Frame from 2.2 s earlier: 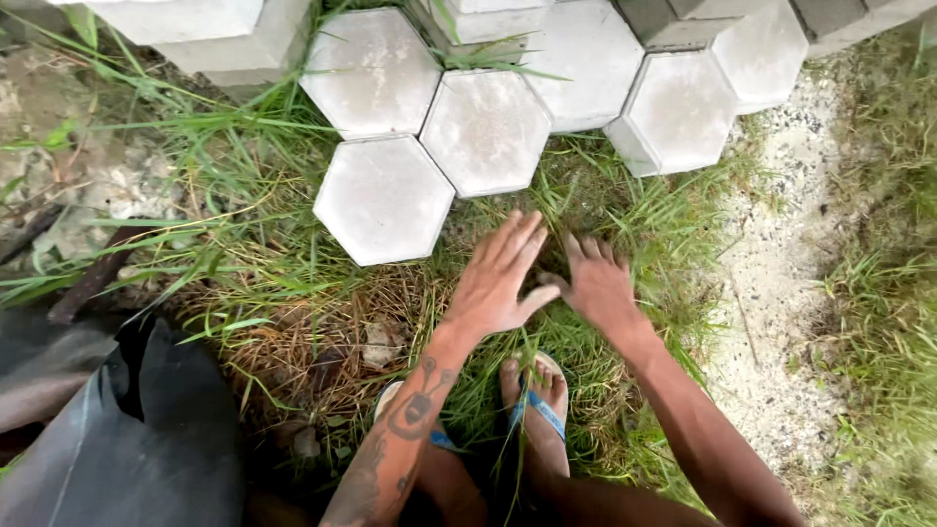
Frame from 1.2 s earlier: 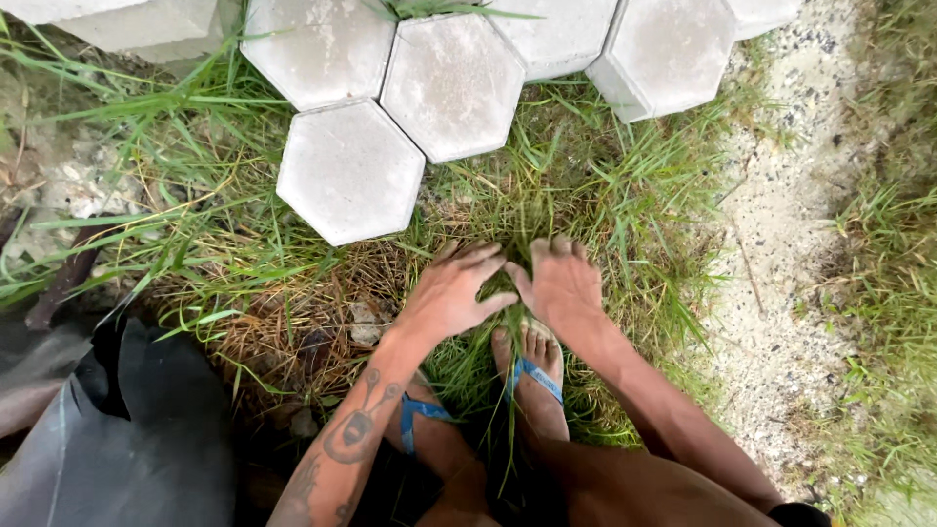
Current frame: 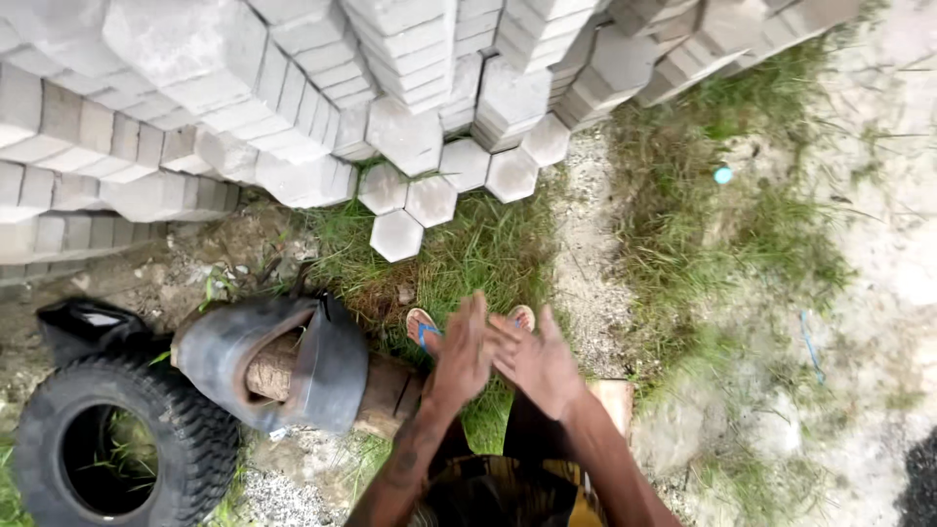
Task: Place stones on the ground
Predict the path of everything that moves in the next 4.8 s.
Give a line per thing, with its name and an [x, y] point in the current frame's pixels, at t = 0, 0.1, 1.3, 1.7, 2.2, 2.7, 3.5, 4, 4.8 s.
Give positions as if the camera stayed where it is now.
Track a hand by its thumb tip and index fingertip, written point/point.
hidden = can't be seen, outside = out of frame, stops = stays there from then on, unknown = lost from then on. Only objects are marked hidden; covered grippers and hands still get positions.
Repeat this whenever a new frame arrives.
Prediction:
left hand: [494, 334]/[487, 296] [502, 322]/[482, 286] outside outside outside unknown
right hand: [550, 302]/[489, 316] [611, 309]/[543, 305] [929, 173]/[887, 170] outside outside outside unknown

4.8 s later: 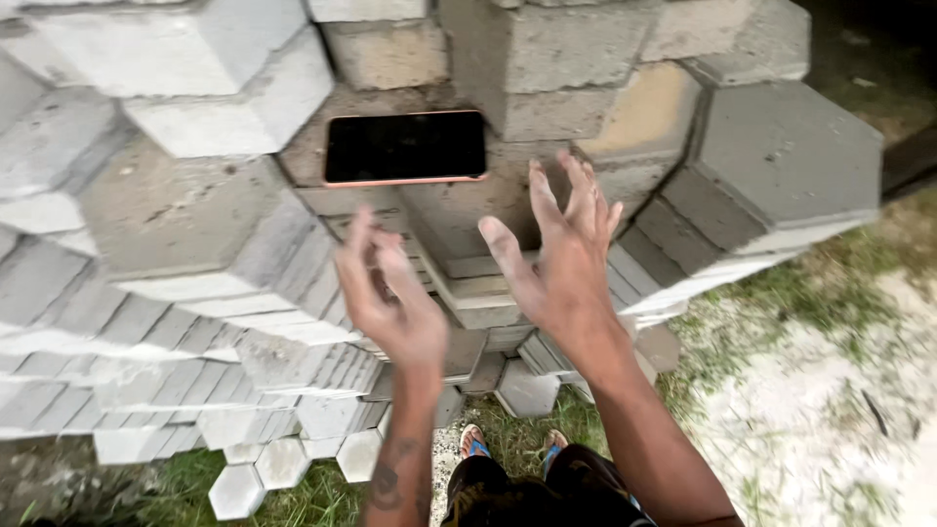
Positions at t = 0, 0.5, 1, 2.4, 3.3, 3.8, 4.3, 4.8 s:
dark grey hexagonal paving stone: [785, 155] [785, 155] [773, 198] [616, 506] outside outside outside outside
left hand: [389, 251]/[364, 218] [736, 264]/[676, 218] [801, 258]/[680, 229] outside/[565, 521] outside outside outside outside
right hand: [490, 230]/[530, 174] outside outside/[873, 184] [644, 472]/[622, 458] outside outside outside outside

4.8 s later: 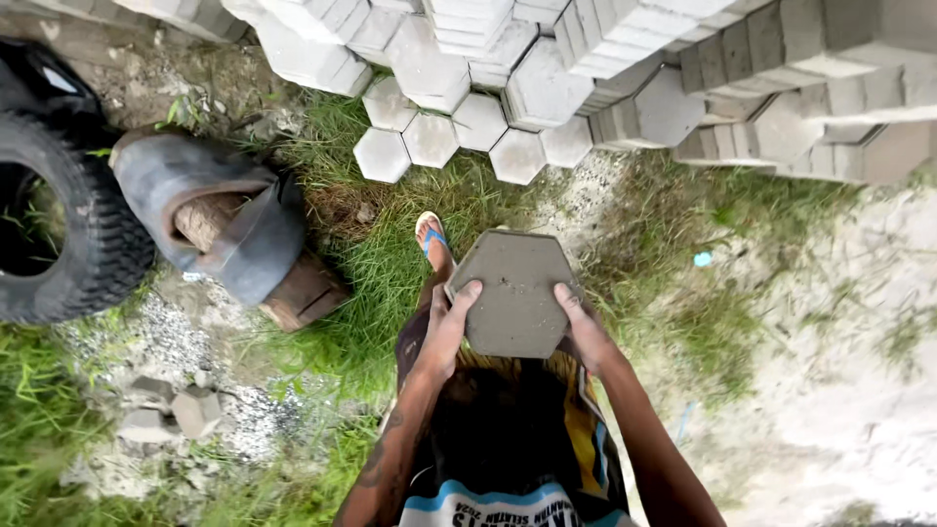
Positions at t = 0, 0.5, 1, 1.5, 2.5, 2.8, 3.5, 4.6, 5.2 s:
dark grey hexagonal paving stone: [512, 294] [485, 244] [469, 188] [470, 174] stops
left hand: [486, 277]/[470, 284] [466, 233]/[454, 235] [455, 183]/[450, 181] [452, 172]/[449, 176] [452, 172]/[444, 177] [451, 175]/[445, 177] [474, 197]/[473, 177] [469, 204]/[458, 173] [468, 203]/[457, 173]
right hand: [546, 274]/[558, 286] [504, 236]/[513, 243] [484, 189]/[490, 188] [485, 177]/[489, 177] [486, 176]/[490, 200] [484, 182]/[487, 200] [510, 186]/[489, 174] [479, 154]/[480, 172] [509, 145]/[505, 161]

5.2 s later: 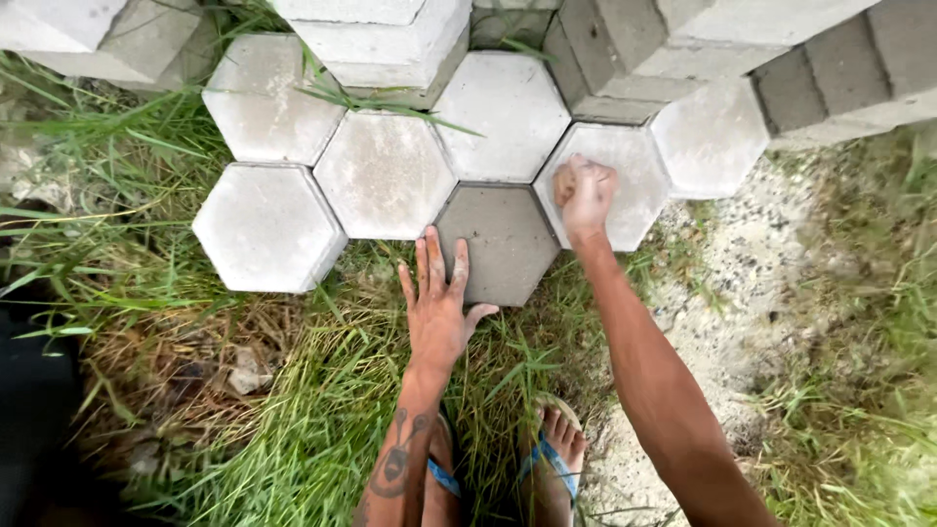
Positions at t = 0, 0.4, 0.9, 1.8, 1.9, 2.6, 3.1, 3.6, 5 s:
left hand: [494, 306]/[460, 237] [502, 305]/[464, 239] [548, 322]/[534, 249] [368, 315]/[315, 296] [355, 323]/[305, 308] [333, 316]/[304, 304] [505, 315]/[467, 245] [673, 335]/[635, 241] unknown
right hand: [577, 155]/[570, 193] [598, 161]/[579, 203] [606, 231]/[517, 220] [458, 229]/[476, 279] [445, 227]/[468, 269] [269, 207]/[307, 240] [453, 252]/[432, 240] [842, 289]/[698, 271] unknown

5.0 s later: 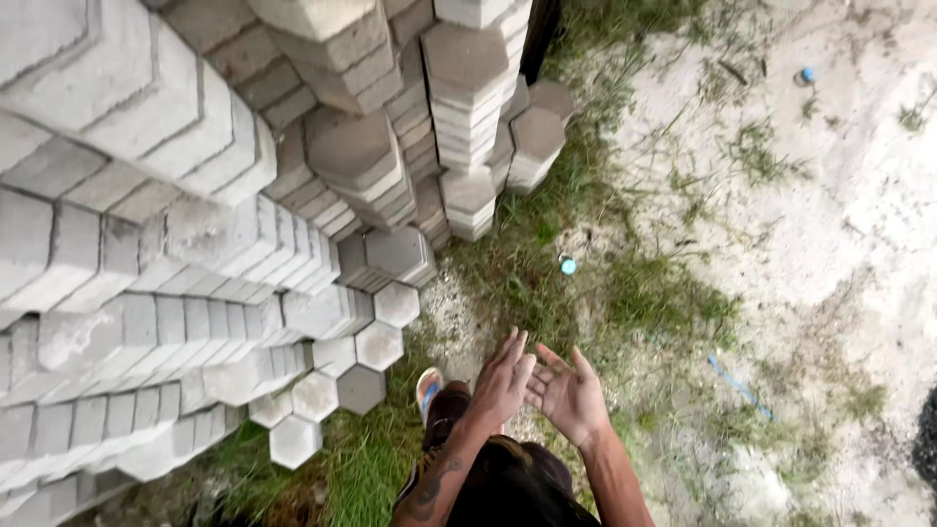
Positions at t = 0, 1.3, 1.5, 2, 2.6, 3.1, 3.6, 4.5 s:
grey-brown hexagonal paving stone: hidden outside outside outside outside [523, 121] [549, 229] [530, 348]
left hand: [530, 358]/[526, 332] outside outside outside outside [506, 136]/[488, 164] [544, 266]/[545, 276] [530, 398]/[534, 395]
right hand: [573, 347]/[534, 350] outside outside outside outside [544, 79]/[521, 92] [539, 202]/[526, 202] [523, 329]/[532, 301]

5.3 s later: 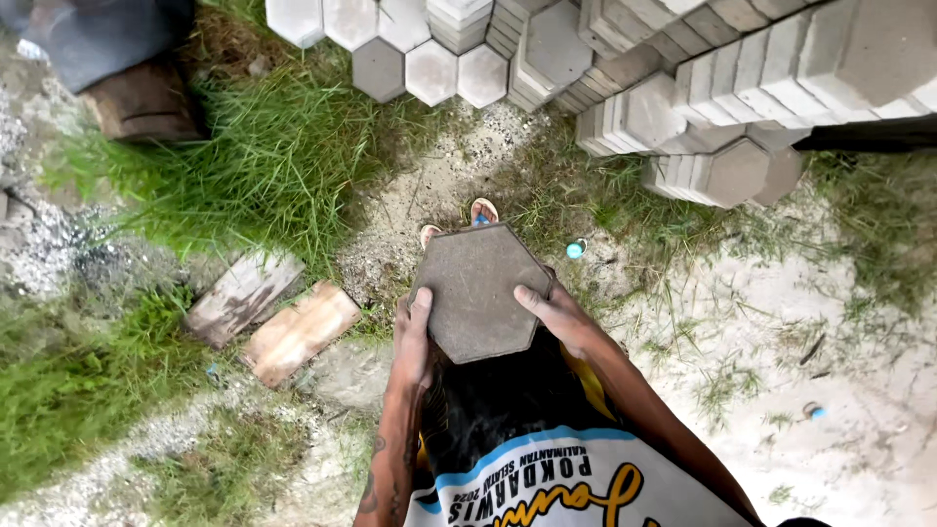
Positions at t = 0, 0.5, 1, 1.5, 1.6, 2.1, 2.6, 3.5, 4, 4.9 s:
grey-brown hexagonal paving stone: [480, 293] [520, 249] [478, 202] [292, 87] [240, 70] [209, 138] [209, 196] [249, 53] [314, 69] [321, 64]
left hand: [428, 281]/[429, 287] [472, 229]/[469, 240] [419, 186]/[419, 204] [235, 50]/[254, 90] [185, 31]/[212, 76] [161, 103]/[182, 129] [152, 146]/[169, 164] [216, 14]/[226, 41] [298, 36]/[295, 57] [301, 42]/[296, 52]
right hand: [511, 283]/[513, 270] [552, 239]/[544, 234] [510, 188]/[509, 193] [293, 54]/[340, 109] [227, 27]/[297, 98] [197, 124]/[258, 160] [239, 208]/[278, 222] [263, 45]/[291, 82] [324, 68]/[343, 81] [326, 65]/[337, 97]

